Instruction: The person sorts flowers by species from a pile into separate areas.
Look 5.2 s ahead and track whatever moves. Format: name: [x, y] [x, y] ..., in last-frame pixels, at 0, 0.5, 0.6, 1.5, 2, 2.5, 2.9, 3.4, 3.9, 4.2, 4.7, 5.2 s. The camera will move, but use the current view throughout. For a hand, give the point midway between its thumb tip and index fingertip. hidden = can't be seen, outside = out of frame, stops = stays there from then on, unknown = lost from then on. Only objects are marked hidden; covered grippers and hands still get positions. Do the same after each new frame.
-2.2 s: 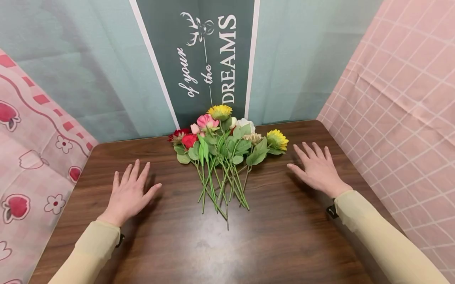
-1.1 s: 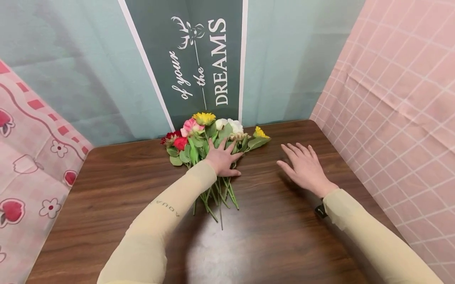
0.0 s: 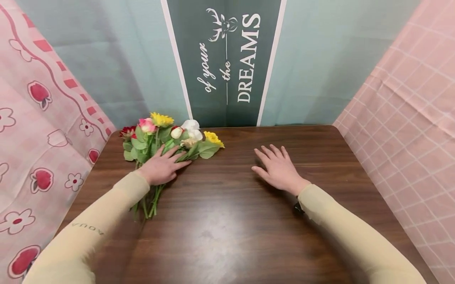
pile of artificial flowers: [159, 150] [136, 150] [134, 150] [138, 154] stops
white rose: hidden hidden hidden [144, 148] [144, 147] [143, 149] [148, 140] [184, 127] [204, 128] [224, 134] [241, 137] [310, 141]
yellow sunflower: [158, 138] [128, 137] [127, 137] [151, 144] stops
pink rose: [147, 144] [117, 144] [116, 144] [153, 158] stops
beige flower: [181, 150] [153, 149] [153, 149] [158, 158] stops
left hand: [186, 168] [153, 167] [152, 167] [125, 150] [132, 157] [132, 166] [137, 154] [178, 138] [210, 139] [231, 144] [247, 150] [275, 187]

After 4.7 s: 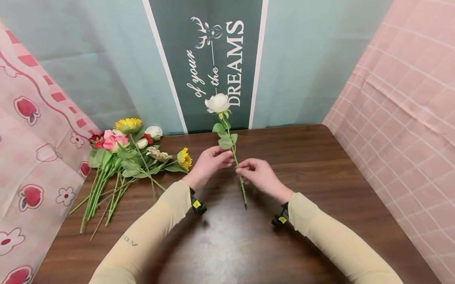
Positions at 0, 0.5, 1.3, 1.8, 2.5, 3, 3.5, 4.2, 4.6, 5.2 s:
white rose: [229, 140] [298, 141] [315, 149] stops
yellow sunflower: [138, 149] [138, 149] [138, 149] [138, 149] [138, 149] [138, 149] [137, 149] [142, 141] [197, 147] [239, 154]
left hand: [236, 152] [264, 188] [266, 197] unknown
right hand: [242, 171] [315, 166] [333, 170] [333, 170] [301, 161] [233, 173] [193, 179] [212, 171] [222, 169] [248, 173]

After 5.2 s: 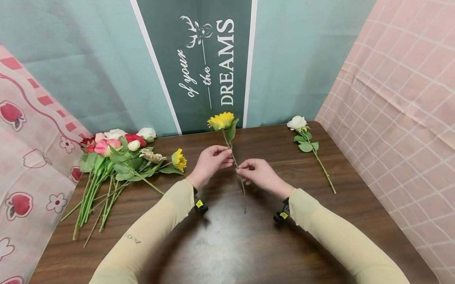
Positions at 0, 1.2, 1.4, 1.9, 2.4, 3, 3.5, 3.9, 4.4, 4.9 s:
yellow sunflower: [232, 152] [265, 150] stops
pink rose: [125, 166] [125, 166] [125, 166] [125, 166] [125, 166] [122, 165] [123, 164] [116, 157] [168, 157] [215, 149]
left hand: [235, 152] [252, 195] [252, 196] [248, 193] [202, 179] [123, 166] [129, 163] [119, 153] [172, 150] [220, 142]
right hand: [242, 172] [275, 162] [274, 162] [277, 158] [260, 158] [205, 183] [198, 190] [205, 183] [207, 178] [228, 178]

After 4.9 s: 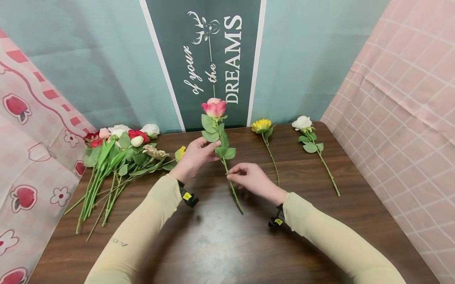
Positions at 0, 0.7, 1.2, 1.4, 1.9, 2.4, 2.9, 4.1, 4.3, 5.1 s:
pink rose: [220, 148] [251, 144] [311, 139] [313, 143] [310, 147] stops
left hand: [224, 141] [251, 143] [290, 189] [295, 196] [289, 198] unknown
right hand: [232, 178] [258, 170] [319, 159] [324, 163] [322, 167] [321, 167] [323, 158] [188, 198] [179, 202] unknown

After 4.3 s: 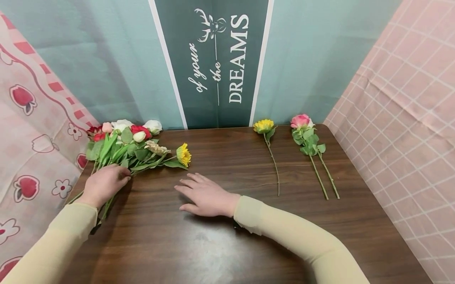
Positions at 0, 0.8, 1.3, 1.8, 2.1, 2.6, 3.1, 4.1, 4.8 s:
beige flower: [143, 160] [143, 160] [141, 161] [145, 156] [166, 145] [225, 141] [239, 145] [261, 151] [258, 152]
left hand: [131, 178] [130, 177] [126, 179] [133, 172] [161, 163] [225, 163] [241, 172] [272, 169] [260, 168]

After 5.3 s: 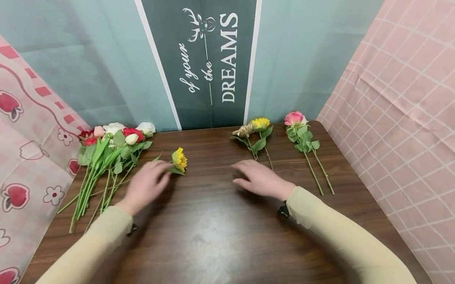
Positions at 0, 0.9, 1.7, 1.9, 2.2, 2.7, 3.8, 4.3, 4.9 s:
red rose: [122, 159] [122, 159] [121, 161] [122, 161] [124, 161] [142, 157] [221, 140] [238, 137] [250, 135]
left hand: [175, 170] [120, 186] [114, 186] [118, 184] [125, 181] [144, 175] [225, 166] [242, 165] [251, 183]
right hand: [237, 173] [162, 205] [169, 206] [170, 205] [173, 202] [186, 195] [225, 152] [239, 153] [250, 146]

